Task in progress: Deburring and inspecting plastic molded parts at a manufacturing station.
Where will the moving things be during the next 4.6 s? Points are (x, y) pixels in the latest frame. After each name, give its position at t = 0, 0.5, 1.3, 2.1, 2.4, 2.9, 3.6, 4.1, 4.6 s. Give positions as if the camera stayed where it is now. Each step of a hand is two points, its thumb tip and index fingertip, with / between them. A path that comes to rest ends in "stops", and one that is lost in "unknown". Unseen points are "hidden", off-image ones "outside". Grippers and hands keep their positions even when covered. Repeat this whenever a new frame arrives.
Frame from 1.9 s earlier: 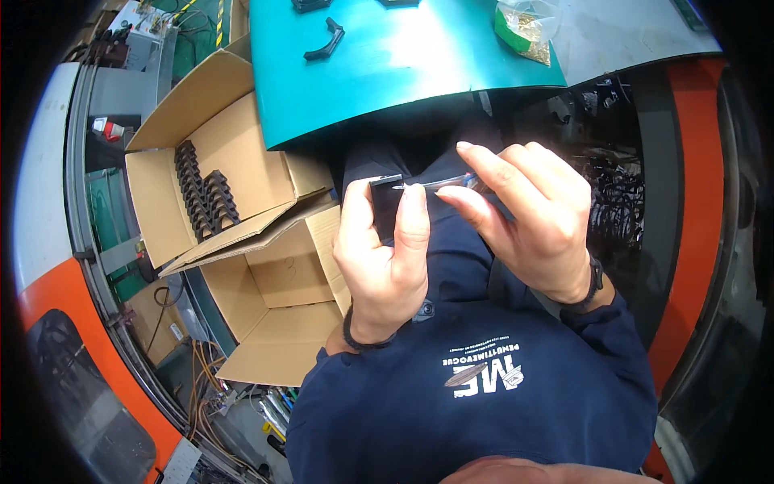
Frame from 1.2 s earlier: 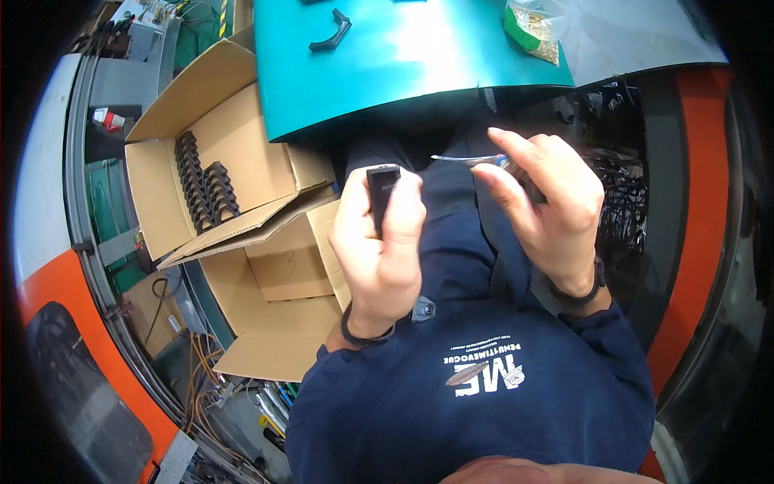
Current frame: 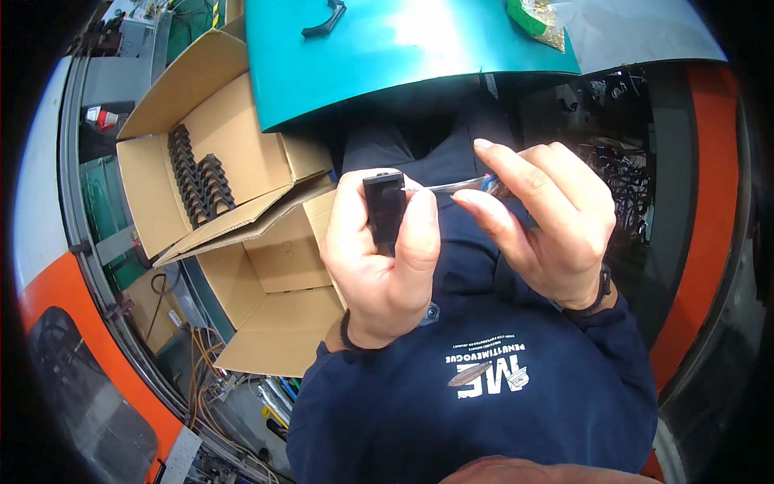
metal deburring knife: (484, 184) (483, 181) (517, 165) (513, 165) (512, 165) (507, 170) (499, 181) (465, 185) (461, 185)
curved black plastic clamp: (385, 209) (384, 207) (351, 192) (350, 193) (352, 190) (347, 188) (388, 210) stops
left hand: (423, 200)/(408, 190) (423, 191)/(407, 186) (342, 199)/(380, 202) (341, 200)/(376, 203) (343, 197)/(379, 202) (334, 191)/(374, 198) (413, 214)/(412, 193) (410, 214)/(409, 191) (407, 211)/(407, 190)
right hand: (472, 194)/(489, 143) (471, 192)/(488, 142) (501, 176)/(517, 143) (498, 175)/(513, 146) (498, 174)/(511, 146) unknown

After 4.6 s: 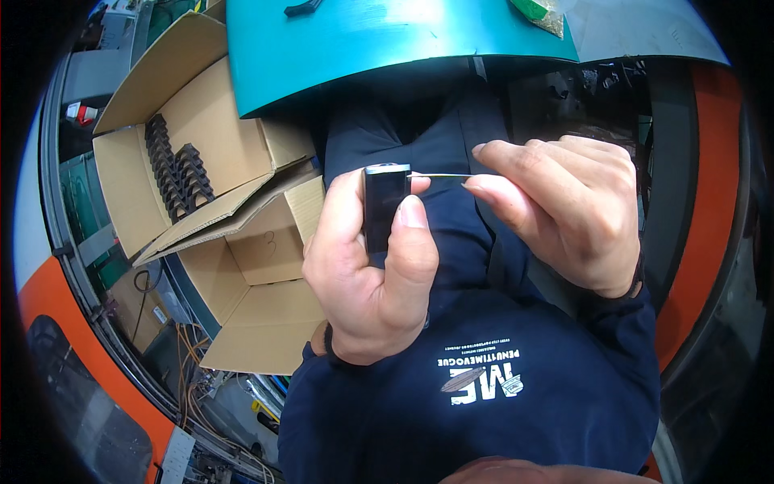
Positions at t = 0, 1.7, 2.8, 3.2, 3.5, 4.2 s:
metal deburring knife: (467, 175) (515, 149) (526, 147) (510, 137) (514, 124) (558, 128)
curved black plastic clamp: (385, 206) (282, 199) outside outside outside outside
curved black plastic clamp: (307, 7) (307, 7) (307, 7) (307, 7) outside (471, 160)
left hand: (405, 204)/(404, 180) (285, 173)/(340, 187) outside outside outside (462, 181)/(406, 91)
right hand: (473, 194)/(498, 157) (523, 161)/(525, 149) (532, 154)/(531, 153) (520, 145)/(519, 143) (512, 136)/(517, 132) (528, 121)/(501, 127)

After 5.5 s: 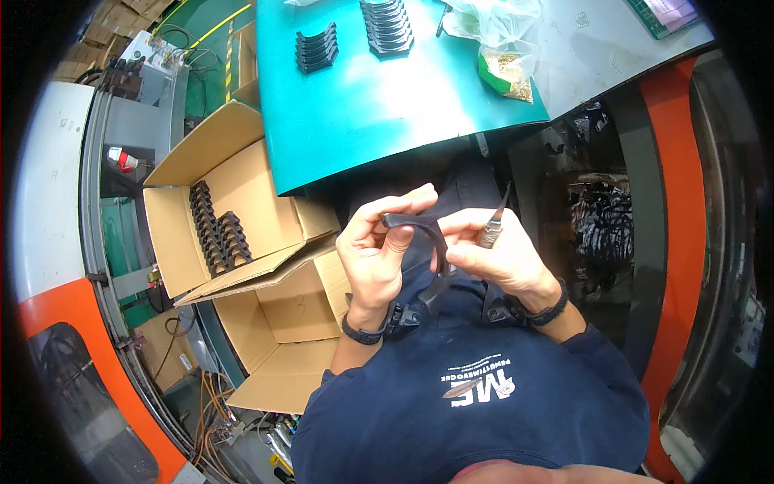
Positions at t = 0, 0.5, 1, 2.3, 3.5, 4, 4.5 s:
metal deburring knife: (491, 232) (485, 246) (487, 215) (453, 227) (438, 227) (479, 206) (490, 187)
curved black plastic clamp: (434, 238) (413, 231) (456, 191) (391, 247) (390, 253) (395, 231) (332, 88)
left hand: (412, 229)/(403, 197) (402, 243)/(406, 194) (434, 253)/(432, 209) (399, 247)/(391, 222) (403, 238)/(401, 237) (375, 219)/(400, 237) (336, 96)/(327, 91)
right hand: (450, 250)/(431, 229) (433, 263)/(434, 224) (463, 200)/(449, 204) (438, 242)/(447, 204) (426, 240)/(441, 207) (468, 214)/(479, 190) (481, 192)/(489, 178)

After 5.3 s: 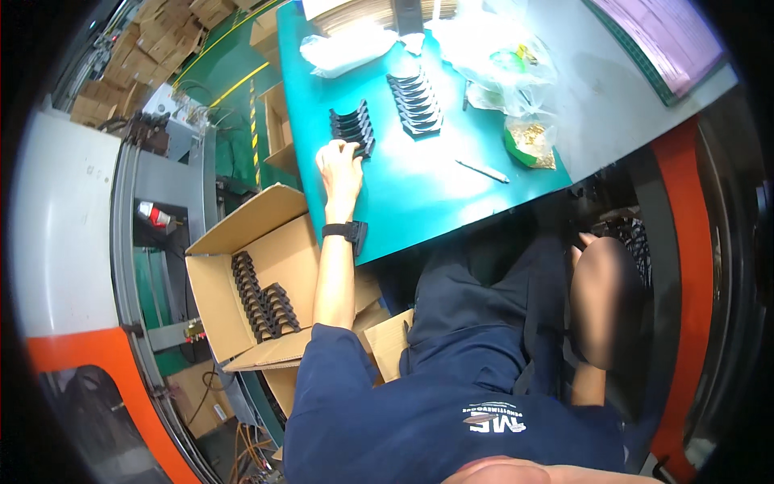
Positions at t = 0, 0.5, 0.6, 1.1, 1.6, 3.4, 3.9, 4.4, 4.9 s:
left hand: (358, 159)/(356, 147) (359, 154)/(352, 137) (357, 151)/(351, 134) (581, 272)/(586, 245) (725, 305)/(720, 300) (693, 280)/(671, 262) (753, 259)/(743, 269) (742, 251)/(734, 261) (755, 259)/(752, 253)

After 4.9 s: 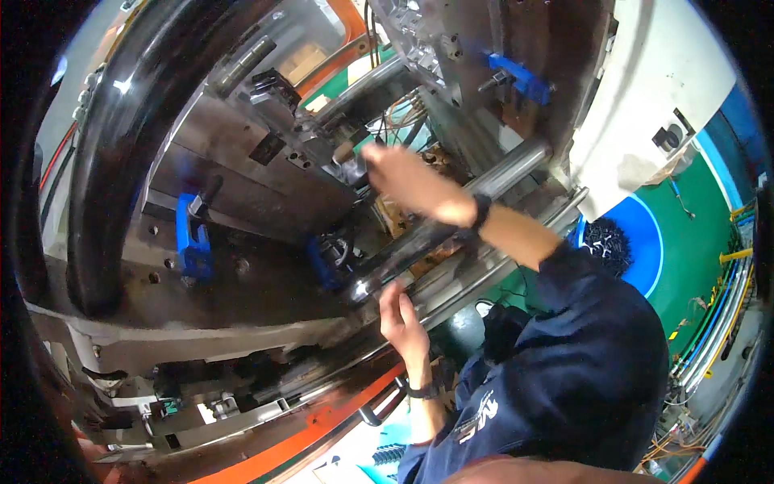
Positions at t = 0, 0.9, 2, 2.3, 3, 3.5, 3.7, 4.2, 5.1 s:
pair of black molded clamps: (366, 163) (419, 320) (430, 439) (434, 456) (437, 472) (437, 472) (437, 472) (437, 472) hidden
pair of black molded clamps: (275, 88) (266, 84) (415, 474) (418, 438) (417, 448) (417, 448) (417, 448) hidden hidden
handful of small brass inserts: hidden hidden hidden hidden hidden hidden hidden (392, 424) (527, 262)
left hand: (400, 294)/(395, 284) (440, 316)/(442, 304) (443, 438)/(441, 438) (444, 451)/(443, 456) (393, 399)/(392, 399) (393, 393)/(396, 392) (394, 396)/(393, 392) (395, 421)/(391, 417) (421, 89)/(418, 89)
right hand: (375, 172)/(371, 161) (292, 88)/(291, 74) (425, 442)/(422, 441) (428, 425)/(429, 421) (438, 380)/(441, 378) (476, 327)/(476, 327) (453, 344)/(453, 345) (417, 390)/(420, 397) (518, 234)/(505, 255)

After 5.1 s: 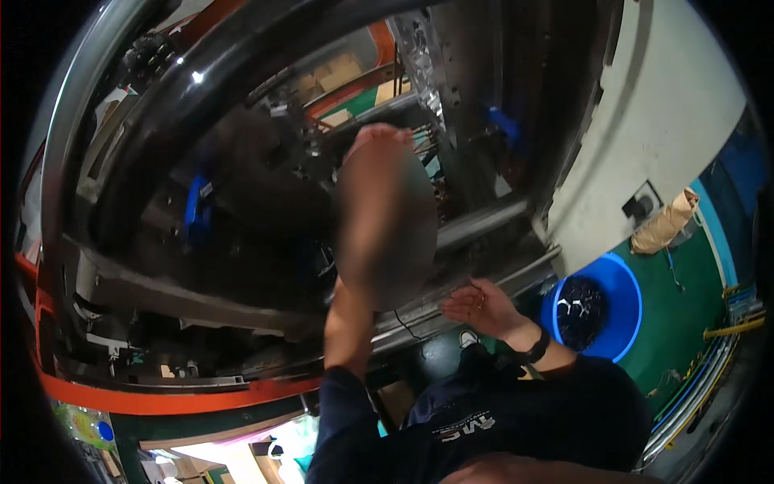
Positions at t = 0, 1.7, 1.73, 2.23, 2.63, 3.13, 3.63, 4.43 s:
handful of small brass inserts: (479, 304) (516, 248) (510, 244) (507, 244) (504, 244) (512, 256) (505, 258) hidden
left hand: (403, 138)/(403, 137) (476, 132)/(476, 132) (492, 174)/(494, 169) (490, 230)/(494, 219) (406, 60)/(404, 58) (396, 44)/(395, 43) (406, 49)/(401, 50) (490, 231)/(496, 225)
right hand: (477, 278)/(459, 294) (518, 223)/(501, 229) (517, 218)/(500, 218) (496, 203)/(475, 205) (505, 215)/(489, 225) (515, 226)/(499, 236) (508, 228)/(492, 238) (496, 202)/(478, 206)

